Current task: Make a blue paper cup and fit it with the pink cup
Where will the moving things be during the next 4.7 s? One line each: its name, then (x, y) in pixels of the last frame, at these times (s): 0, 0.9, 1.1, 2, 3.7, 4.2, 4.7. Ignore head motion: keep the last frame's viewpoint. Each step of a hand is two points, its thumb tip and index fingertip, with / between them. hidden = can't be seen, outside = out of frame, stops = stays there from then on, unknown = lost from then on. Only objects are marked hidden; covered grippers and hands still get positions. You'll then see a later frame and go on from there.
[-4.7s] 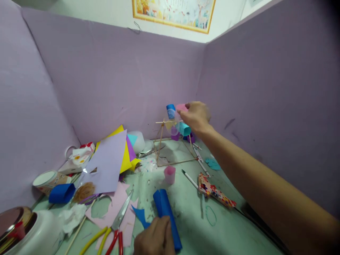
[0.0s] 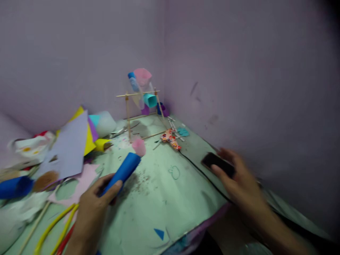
blue paper tube: hidden (126, 191) (131, 198) (141, 191) (118, 224) outside (134, 203)
red and yellow scissors: (63, 227) (63, 227) (63, 227) (61, 221) hidden outside (20, 199)
right hand: (211, 164)/(216, 150) (125, 207)/(124, 198) (123, 206)/(122, 202) (129, 184)/(126, 179) (83, 243)/(93, 241) outside (109, 205)/(111, 206)

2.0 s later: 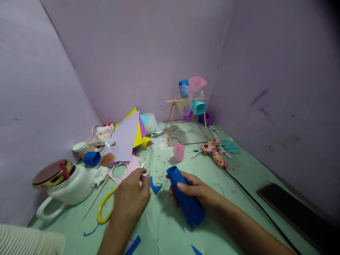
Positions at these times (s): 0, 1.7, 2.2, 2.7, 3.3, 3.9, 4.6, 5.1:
blue paper tube: (185, 198) (167, 221) (107, 232) (181, 207) (194, 185) (202, 173) (198, 177) (197, 179)
red and yellow scissors: (120, 195) hidden (87, 161) (112, 171) (170, 180) (153, 180) (163, 184) (164, 185)
right hand: (176, 185)/(168, 179) (143, 223)/(144, 225) outside/(109, 236) (161, 199)/(158, 200) (189, 164)/(174, 162) (196, 165)/(186, 164) (191, 170)/(184, 171) (189, 171)/(183, 175)

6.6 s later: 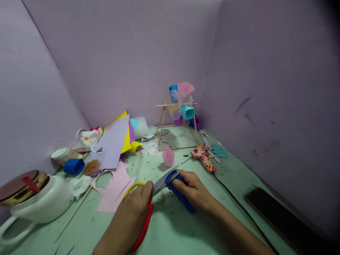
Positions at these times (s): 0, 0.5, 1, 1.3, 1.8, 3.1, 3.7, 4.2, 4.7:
blue paper tube: (181, 193) (183, 196) (174, 200) (172, 195) (167, 198) (178, 181) (189, 187) (183, 186) (179, 187)
red and yellow scissors: (151, 195) (151, 196) (123, 188) (119, 192) stops
round maroon and gold lid: (22, 187) (22, 187) (22, 187) (22, 187) (22, 187) (22, 187) (14, 183) hidden hidden
left hand: (147, 198)/(155, 195) (148, 198)/(156, 195) (121, 187)/(123, 182) (154, 199)/(157, 187) (156, 203)/(158, 213) (171, 199)/(168, 192) (49, 211)/(21, 212) (24, 216)/(13, 221) (28, 216)/(28, 217)
right hand: (170, 181)/(169, 187) (169, 180)/(167, 186) (172, 207)/(160, 184) (164, 221)/(156, 188) (160, 222)/(154, 191) (163, 194)/(167, 183) (165, 201)/(168, 190) (163, 197)/(166, 189) (161, 203)/(162, 196)

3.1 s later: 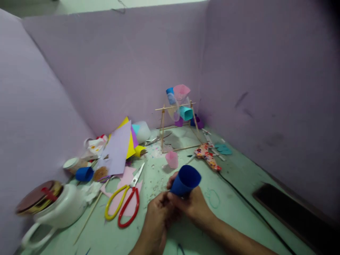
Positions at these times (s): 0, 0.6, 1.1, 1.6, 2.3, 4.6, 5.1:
blue paper tube: (184, 182) (195, 187) (189, 187) (186, 187) (185, 164) (197, 153) (180, 166)
round maroon and gold lid: (39, 198) (41, 191) hidden hidden (68, 179) stops
left hand: (179, 199)/(176, 193) (71, 214)/(49, 215) (51, 219)/(43, 224) (54, 219)/(54, 220) (195, 171)/(180, 156) unknown
right hand: (170, 195)/(173, 184) (172, 201)/(175, 191) (170, 198)/(173, 190) (169, 204)/(170, 197) (182, 177)/(177, 166) (203, 145)/(194, 156) (186, 157)/(175, 167)

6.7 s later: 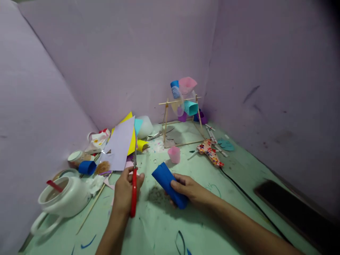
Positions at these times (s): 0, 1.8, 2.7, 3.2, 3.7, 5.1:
blue paper tube: (170, 185) (171, 138) (170, 146) (170, 165) (158, 176) (161, 175)
small pink paper cup: (174, 154) (173, 152) (173, 156) (174, 179) (167, 187) (170, 196)
red and yellow scissors: (134, 177) (158, 136) (163, 146) (146, 175) hidden (146, 182)
left hand: (143, 171)/(138, 168) (171, 136)/(159, 129) (175, 149)/(164, 137) (163, 173)/(151, 163) unknown
right hand: (169, 181)/(164, 182) (169, 157)/(173, 145) (169, 160)/(169, 147) (167, 185)/(169, 172) (159, 201)/(162, 181) (163, 194)/(159, 182)

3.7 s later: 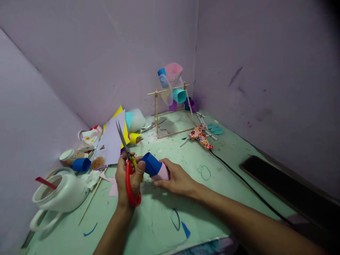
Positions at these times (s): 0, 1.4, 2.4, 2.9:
small pink paper cup: (161, 174) (163, 180) (163, 179) (163, 176)
red and yellow scissors: hidden (139, 170) (127, 167) (138, 170)
right hand: (154, 186)/(155, 168) (155, 178)/(153, 169) (157, 175)/(155, 167) (155, 182)/(152, 169)

